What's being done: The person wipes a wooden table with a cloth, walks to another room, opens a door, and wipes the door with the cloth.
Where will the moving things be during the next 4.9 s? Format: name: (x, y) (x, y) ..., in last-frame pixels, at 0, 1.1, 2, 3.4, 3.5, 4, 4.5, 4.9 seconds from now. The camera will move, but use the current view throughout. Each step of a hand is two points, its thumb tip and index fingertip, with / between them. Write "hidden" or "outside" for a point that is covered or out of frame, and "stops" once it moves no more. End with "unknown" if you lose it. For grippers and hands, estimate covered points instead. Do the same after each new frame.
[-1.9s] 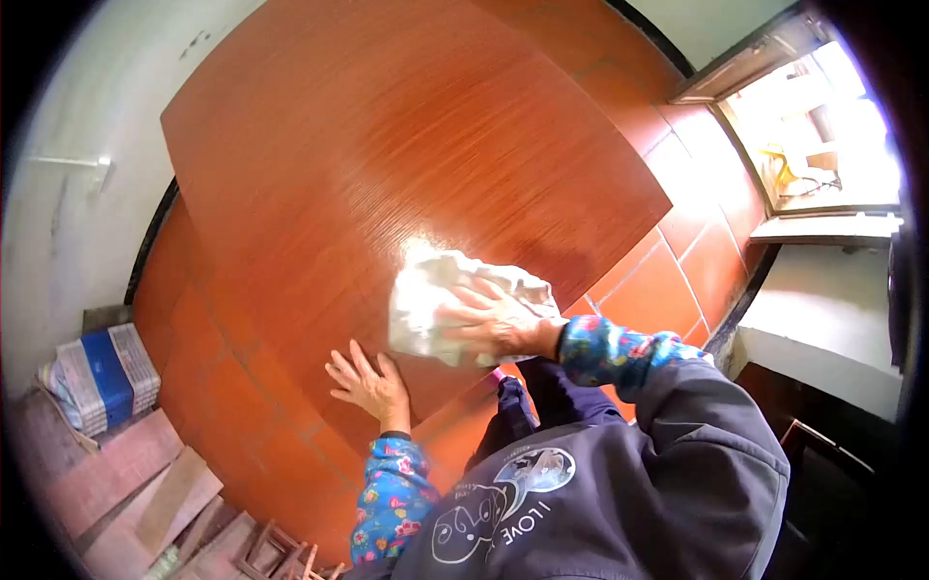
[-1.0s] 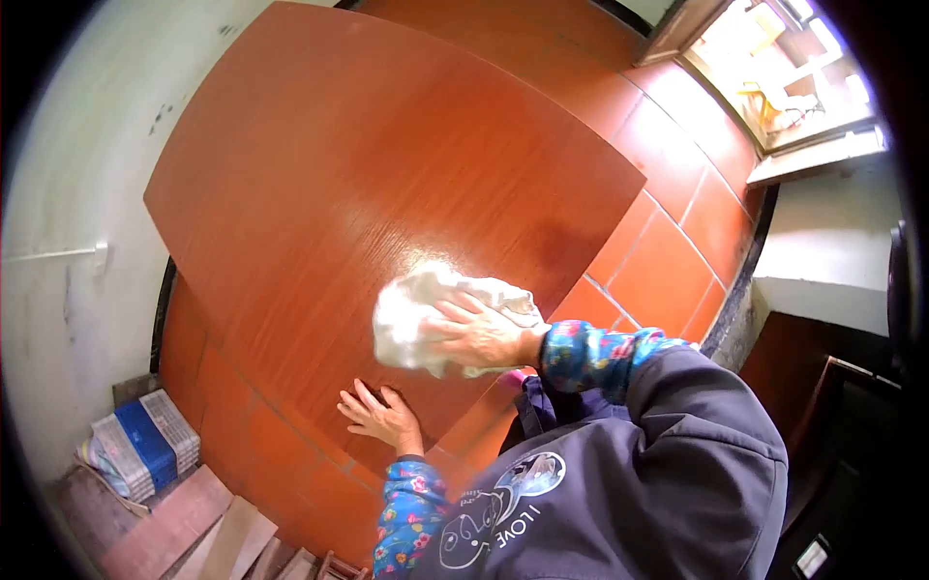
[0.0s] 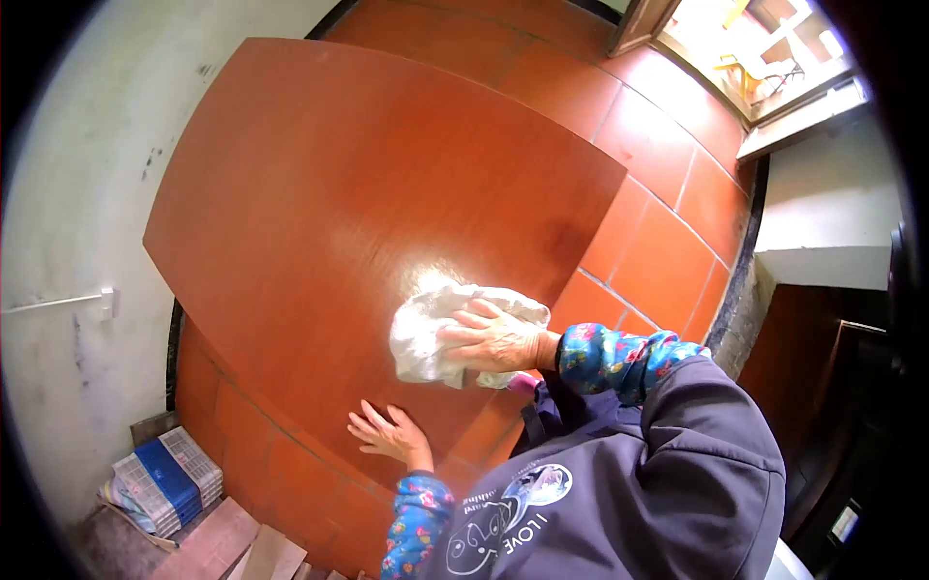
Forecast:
off-white cleaning cloth: (453, 333) (495, 122) (479, 312) (379, 445) (403, 457) (316, 405) (340, 428) (379, 439)
small black-handled scissors: hidden hidden (347, 428) (381, 526) (383, 520) (405, 517) (363, 504) (328, 503)
left hand: (390, 408)/(364, 404) (398, 407)/(364, 406) (390, 429)/(367, 419) (384, 527)/(376, 517) (390, 523)/(381, 514) (412, 520)/(401, 513) (373, 513)/(363, 502) (333, 507)/(325, 498)
right hand: (480, 372)/(452, 358) (485, 122)/(491, 95) (495, 321)/(487, 310) (395, 458)/(369, 453) (425, 471)/(401, 467) (317, 419)/(294, 403) (350, 438)/(325, 427) (389, 453)/(374, 434)

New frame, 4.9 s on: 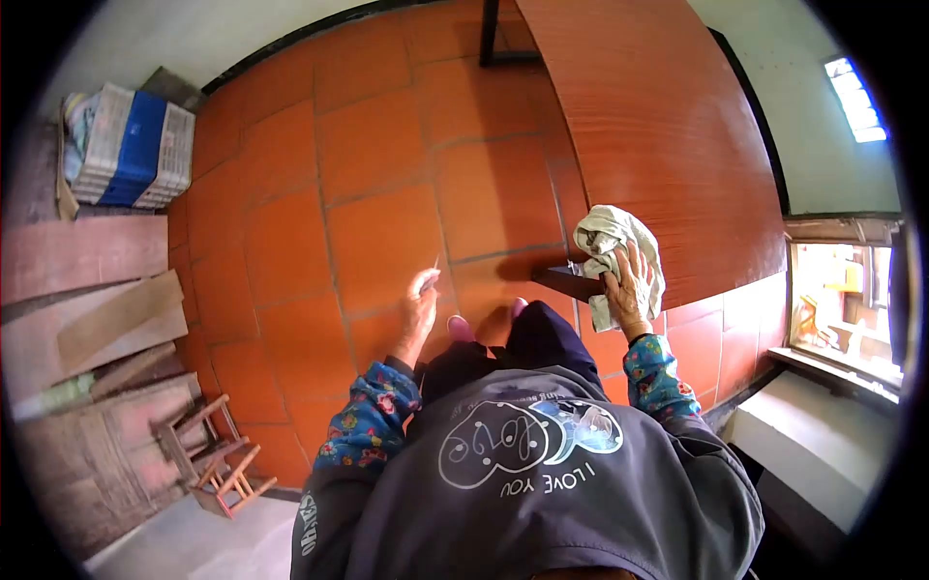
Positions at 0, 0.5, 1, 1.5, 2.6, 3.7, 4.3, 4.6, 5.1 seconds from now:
off-white cleaning cloth: (618, 258) (616, 113) (635, 63) (581, 86) (742, 217) (761, 226) (686, 260) (628, 127) (617, 206)
small black-handled scissors: (430, 278) (461, 171) (537, 79) (598, 15) (649, 56) stops
left hand: (431, 288)/(436, 270) (454, 186)/(463, 176) (476, 76)/(486, 72) (588, 20)/(603, 19) (629, 59)/(641, 62) (624, 55)/(636, 59) (631, 61)/(644, 64) stops
right hand: (610, 276)/(618, 251) (606, 104)/(613, 89) (628, 53)/(636, 49) (558, 79)/(570, 74) (745, 202)/(755, 214) (776, 222)/(784, 233) (686, 254)/(701, 269) (612, 115)/(637, 119) (616, 211)/(626, 222)

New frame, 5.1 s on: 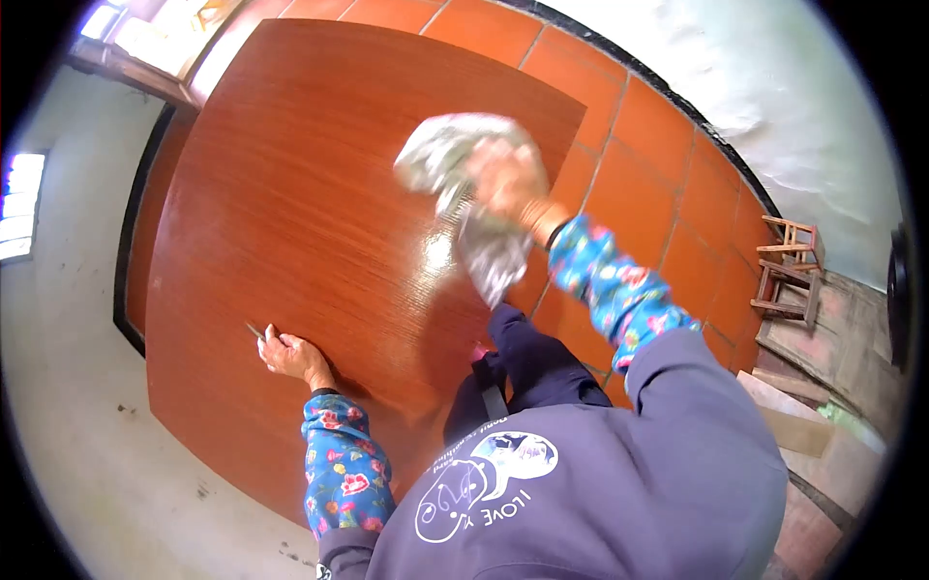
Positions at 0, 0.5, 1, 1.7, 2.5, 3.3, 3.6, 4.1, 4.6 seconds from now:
off-white cleaning cloth: (472, 186) (463, 216) (446, 262) (275, 197) (209, 193) (206, 294) (175, 238) (231, 359) (226, 123)
small black-handled scissors: (258, 333) (284, 200) (400, 119) (418, 105) stops
left hand: (282, 334)/(270, 325) (304, 216)/(297, 198) (421, 144)/(389, 125) (265, 407)/(252, 424) (273, 405)/(255, 421) stops
right hand: (479, 181)/(474, 164) (463, 242)/(454, 221) (443, 331)/(429, 312) (257, 218)/(247, 192) (195, 200)/(184, 187) (206, 289)/(191, 294) (157, 250)/(148, 235) (253, 363)/(238, 372) (209, 133)/(212, 109)

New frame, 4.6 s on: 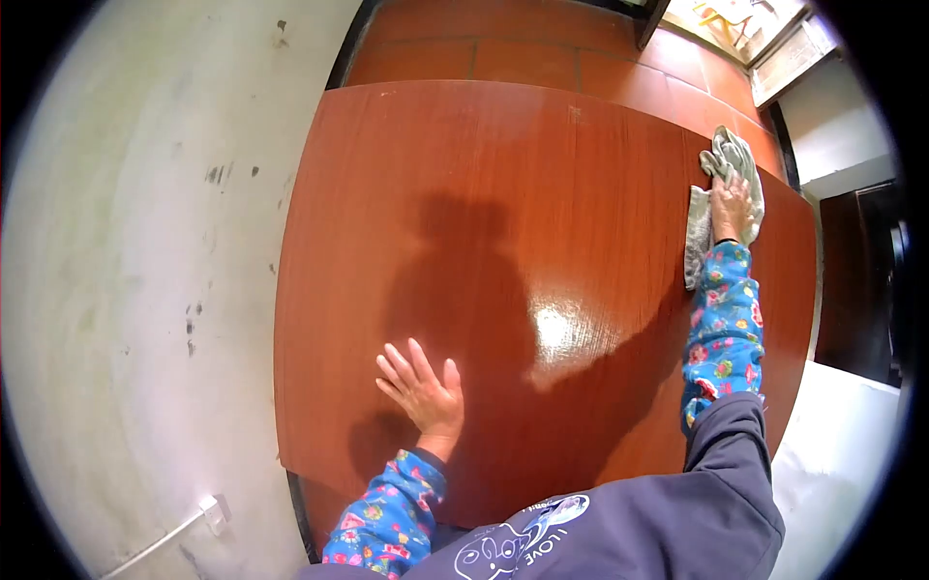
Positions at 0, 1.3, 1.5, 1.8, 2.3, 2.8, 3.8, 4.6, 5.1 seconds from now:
off-white cleaning cloth: (724, 196) (641, 159) (511, 104) (320, 128) (309, 327) (401, 499) (423, 443) (467, 460) (541, 334)
left hand: (448, 362)/(410, 340) (306, 279)/(279, 260) (308, 279)/(279, 258) (303, 275)/(273, 256) (280, 331)/(266, 312) (337, 514)/(334, 484) (476, 453)/(449, 422) (505, 479)/(493, 457) (583, 347)/(568, 309)
right hand: (716, 176)/(734, 170) (625, 138)/(640, 134) (484, 87)/(503, 83) (303, 141)/(305, 125) (309, 354)/(297, 337) (402, 494)/(397, 476) (605, 441)/(630, 427) unknown

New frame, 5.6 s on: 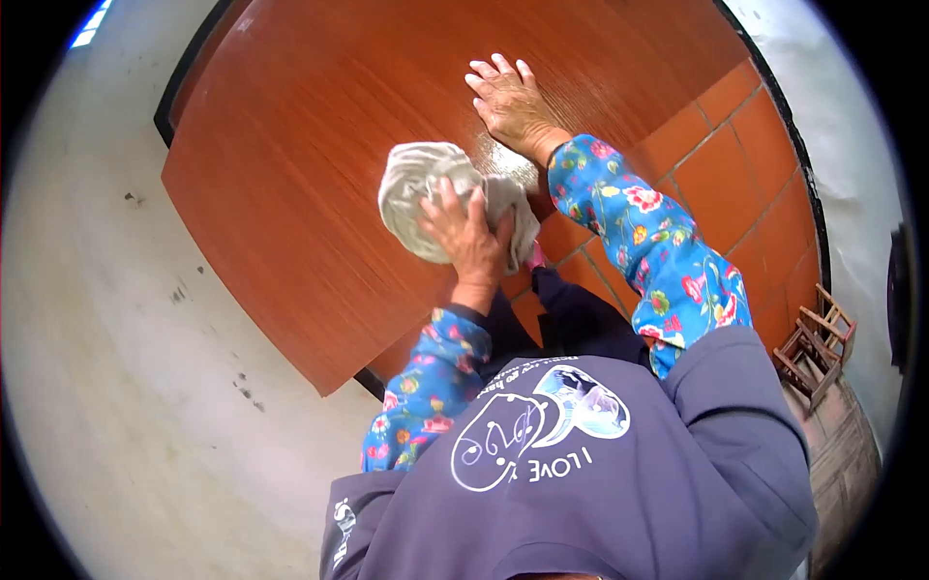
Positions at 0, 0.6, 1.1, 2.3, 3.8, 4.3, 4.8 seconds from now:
off-white cleaning cloth: (450, 204) (412, 77) (488, 193) (348, 258) (351, 314) (324, 350) (334, 343)
left hand: (511, 215)/(482, 187) (463, 61)/(424, 47) (543, 224)/(522, 194) (388, 245)/(356, 240) (369, 276)/(343, 293) (320, 325)/(303, 343) (365, 308)/(315, 330)
right hand: (476, 102)/(469, 77) (511, 107)/(507, 82) (521, 98)/(508, 74) (423, 160)/(405, 141) (387, 176)/(368, 153) (384, 180)/(368, 158) (382, 183)/(365, 162)

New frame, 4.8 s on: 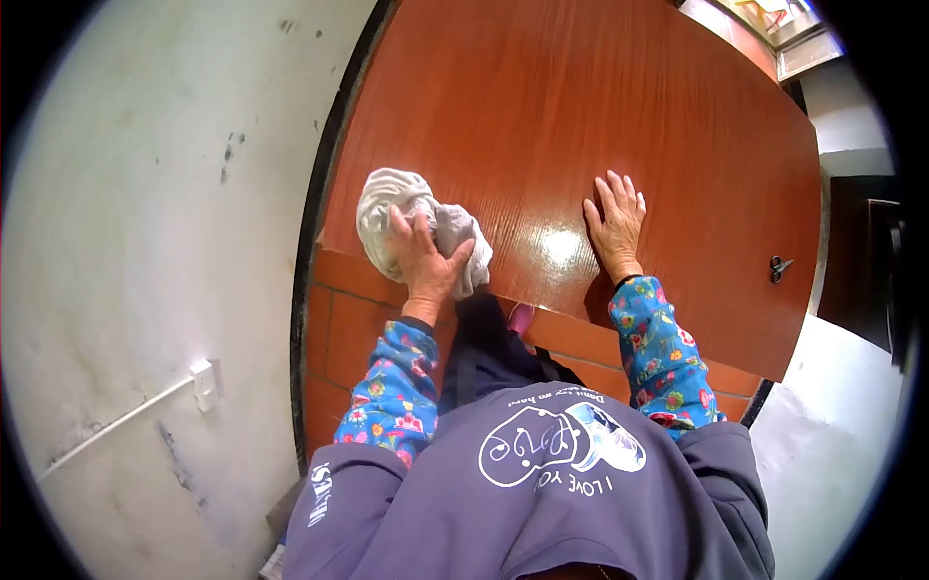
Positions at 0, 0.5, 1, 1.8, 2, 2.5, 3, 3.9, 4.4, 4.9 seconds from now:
off-white cleaning cloth: (418, 231) (404, 98) (418, 67) (436, 40) (453, 4) (452, 37) outside outside (510, 18) outside
left hand: (474, 242)/(421, 204) (447, 93)/(400, 65) (444, 74)/(421, 46) (469, 45)/(441, 16) (483, 4)/outside (481, 53)/(461, 26) outside outside (532, 37)/(528, 10) (568, 12)/outside
right hand: (589, 202)/(601, 180) (592, 213)/(603, 189) (585, 186)/(597, 165) (575, 126)/(592, 109) (574, 129)/(590, 111) (573, 132)/(591, 115) stops

